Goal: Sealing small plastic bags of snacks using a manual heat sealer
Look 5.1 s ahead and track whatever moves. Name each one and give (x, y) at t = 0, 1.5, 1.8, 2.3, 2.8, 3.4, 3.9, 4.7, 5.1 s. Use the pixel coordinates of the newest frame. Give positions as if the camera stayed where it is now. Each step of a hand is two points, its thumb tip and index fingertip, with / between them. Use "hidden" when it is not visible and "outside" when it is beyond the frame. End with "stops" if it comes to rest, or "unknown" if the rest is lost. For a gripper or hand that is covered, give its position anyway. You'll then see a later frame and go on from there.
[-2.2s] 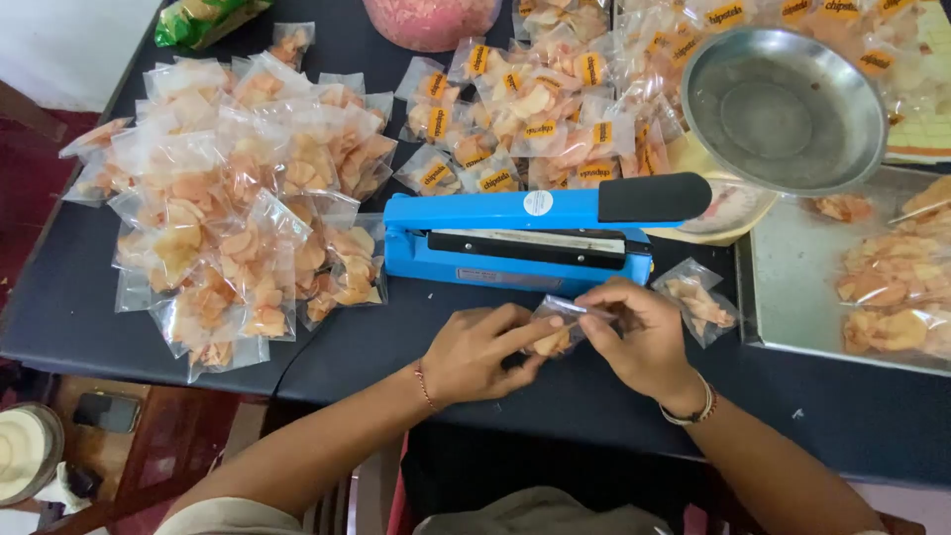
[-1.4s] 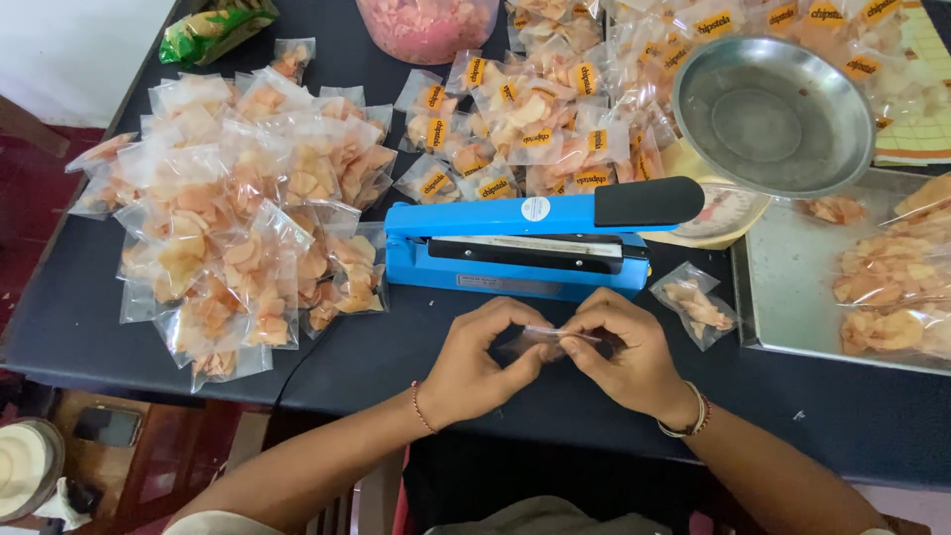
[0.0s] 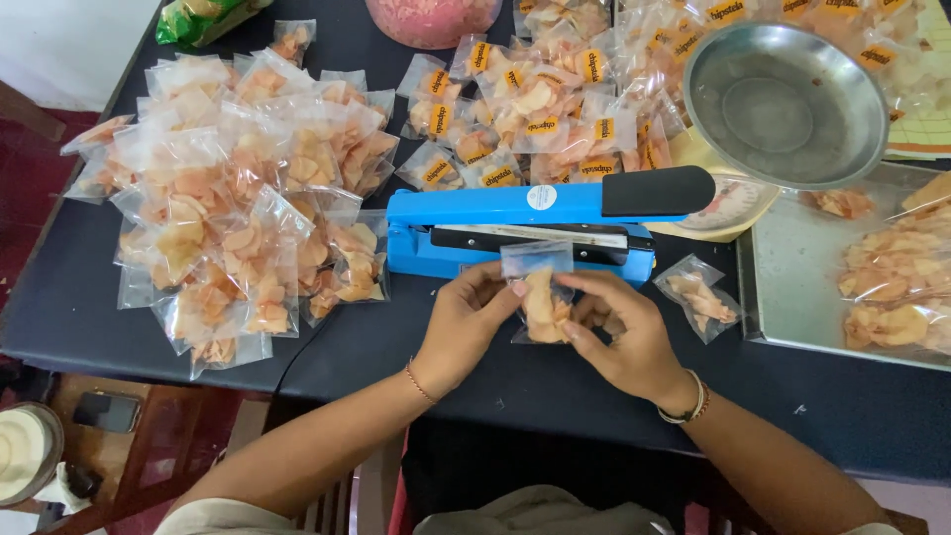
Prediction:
left hand: (530, 278)/(527, 266) (547, 331)/(530, 270) (547, 332)/(530, 271) (545, 328)/(528, 268) (548, 329)/(528, 270) (546, 328)/(528, 272) (545, 328)/(528, 269) (542, 330)/(519, 246) (539, 326)/(515, 246)
right hand: (572, 319)/(567, 273) (651, 269)/(694, 207) (647, 267)/(696, 209) (639, 266)/(682, 210) (643, 265)/(676, 218) (610, 274)/(668, 228) (600, 273)/(671, 228) (620, 273)/(674, 224) (645, 261)/(687, 208)

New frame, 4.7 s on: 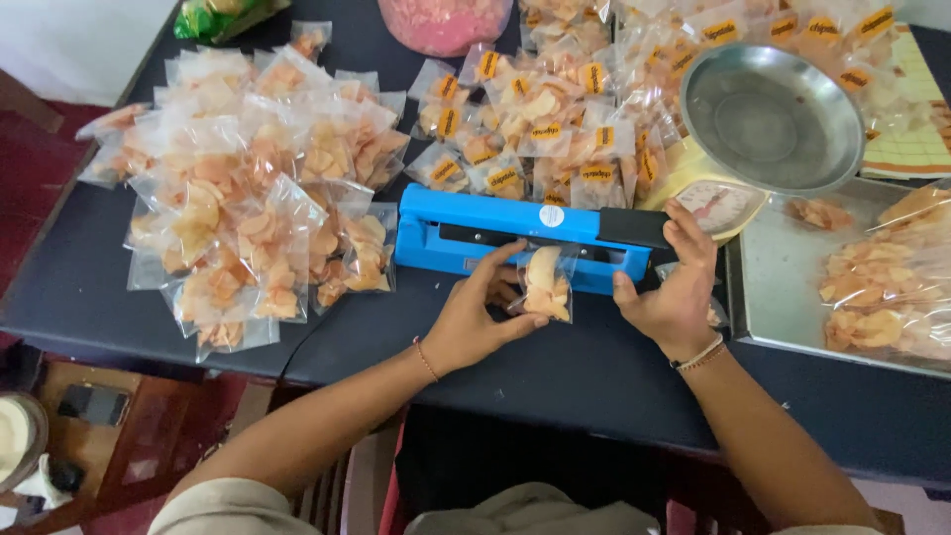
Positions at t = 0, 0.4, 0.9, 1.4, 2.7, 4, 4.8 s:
left hand: (541, 321)/(521, 241) (539, 318)/(517, 241) (536, 313)/(516, 241) (538, 318)/(518, 242) (535, 318)/(519, 242) (524, 308)/(521, 246) (533, 327)/(536, 252)
right hand: (616, 268)/(667, 223) (640, 257)/(680, 207) (590, 291)/(594, 249) (580, 287)/(572, 242) (544, 309)/(561, 245) (578, 289)/(569, 254) (576, 286)/(564, 256)

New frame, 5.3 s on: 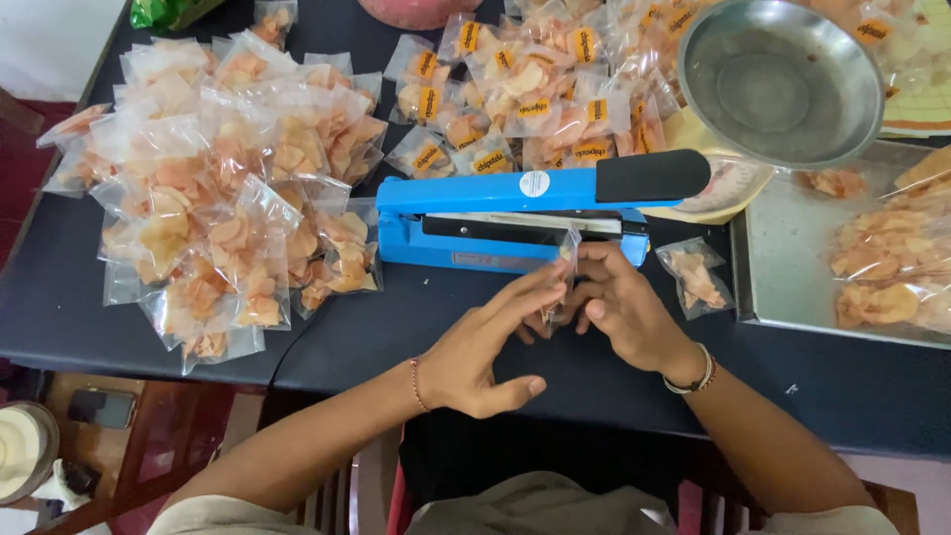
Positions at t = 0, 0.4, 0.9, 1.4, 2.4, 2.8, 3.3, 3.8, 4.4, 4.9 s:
small clear bag of chips: (560, 282) (574, 280) (590, 283) (598, 282) (649, 312) (811, 253) (686, 276) stops
small clear bag of chips: (834, 183) (834, 183) (834, 183) (834, 183) (834, 183) (834, 183) (834, 183) (834, 183) (846, 180) (869, 211)
left hand: (546, 386)/(568, 283) (546, 385)/(564, 283) (531, 343)/(551, 354) (531, 328)/(546, 345) (537, 323)/(536, 321) (527, 317)/(532, 318) (520, 306)/(518, 349) (506, 306)/(525, 290) (508, 309)/(528, 294) (492, 290)/(507, 296)
right hand: (589, 306)/(569, 255) (580, 291)/(580, 260) (594, 283)/(592, 266) (605, 282)/(601, 248) (662, 329)/(619, 305) (862, 280)/(784, 248) (712, 243)/(752, 194) (781, 205)/(782, 194) (783, 203)/(794, 177) (948, 199)/outside

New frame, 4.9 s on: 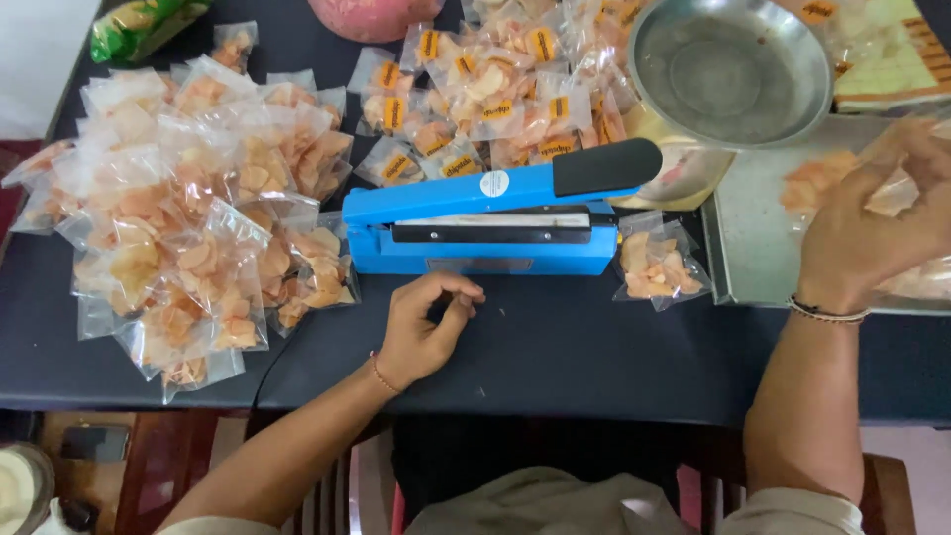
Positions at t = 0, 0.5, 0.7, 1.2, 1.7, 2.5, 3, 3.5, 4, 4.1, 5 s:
small clear bag of chips: (822, 184) (547, 323) (509, 329) (494, 317) (487, 328) (490, 328) (494, 306) (500, 303) (499, 311) (499, 311) (507, 304)
left hand: (463, 292)/(479, 297) (500, 337)/(500, 292) (512, 337)/(509, 306) (501, 311)/(497, 307) (489, 302)/(487, 287) (497, 303)/(506, 292) (491, 299)/(488, 266) (496, 314)/(489, 280) (491, 303)/(489, 290) (493, 305)/(493, 291) (512, 329)/(515, 297)
right hand: (898, 166)/(902, 136) (562, 322)/(566, 287) (538, 351)/(531, 295) (535, 339)/(520, 303) (531, 330)/(517, 298) (532, 338)/(517, 303) (550, 321)/(535, 288) (551, 310)/(543, 273) (543, 304)/(541, 278) (541, 303)/(538, 277) (556, 280)/(566, 275)

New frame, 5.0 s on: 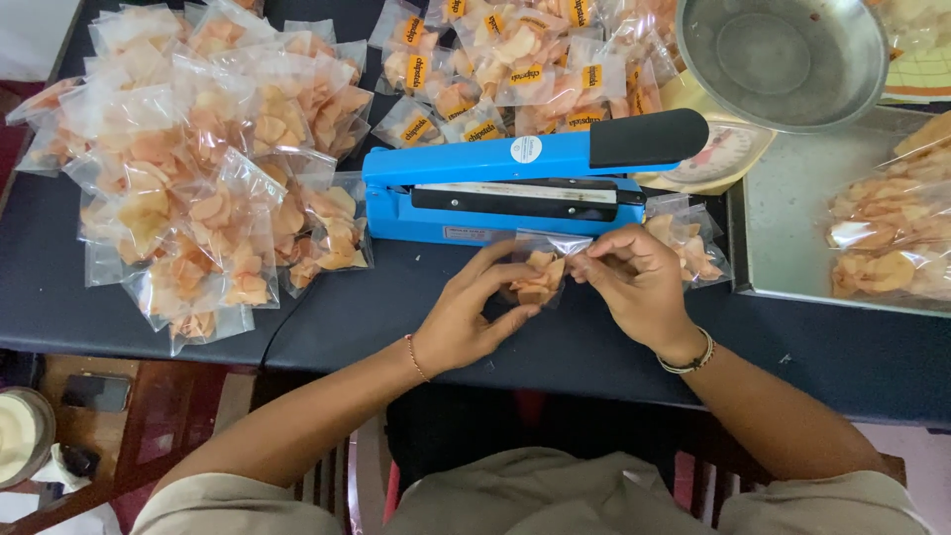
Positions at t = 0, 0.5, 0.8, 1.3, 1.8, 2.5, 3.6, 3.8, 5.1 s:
small clear bag of chips: (542, 272) (530, 259) (524, 250) (522, 242) (520, 238) stops
left hand: (532, 303)/(538, 270) (518, 282)/(523, 240) (516, 266)/(516, 220) (512, 259)/(512, 210) (511, 251)/(504, 204) (514, 251)/(507, 206) (526, 282)/(517, 214) (538, 290)/(538, 250) (521, 260)/(533, 239)
right hand: (579, 257)/(590, 252) (563, 280)/(557, 246) (557, 293)/(550, 233) (551, 302)/(547, 230) (547, 306)/(545, 229) (546, 314)/(548, 227) (545, 317)/(550, 223) (547, 319)/(551, 222) (560, 294)/(546, 248)

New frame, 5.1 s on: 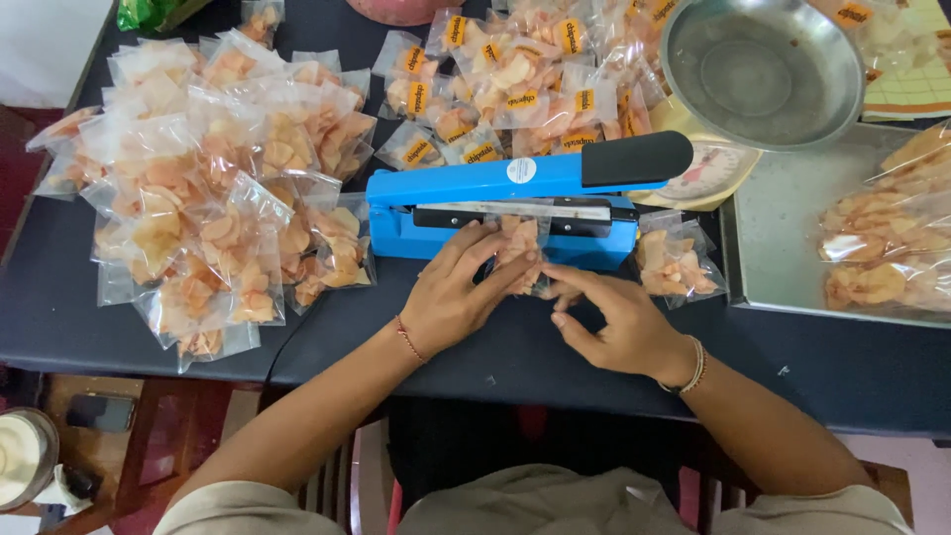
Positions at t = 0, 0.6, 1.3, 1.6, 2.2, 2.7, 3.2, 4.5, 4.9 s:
right hand: (559, 310)/(545, 265) (636, 190)/(625, 201) (559, 154)/(599, 160) (570, 157)/(607, 172) (566, 155)/(608, 184) (556, 152)/(607, 184) (539, 168)/(551, 158) (535, 171)/(541, 176) (530, 171)/(543, 187)

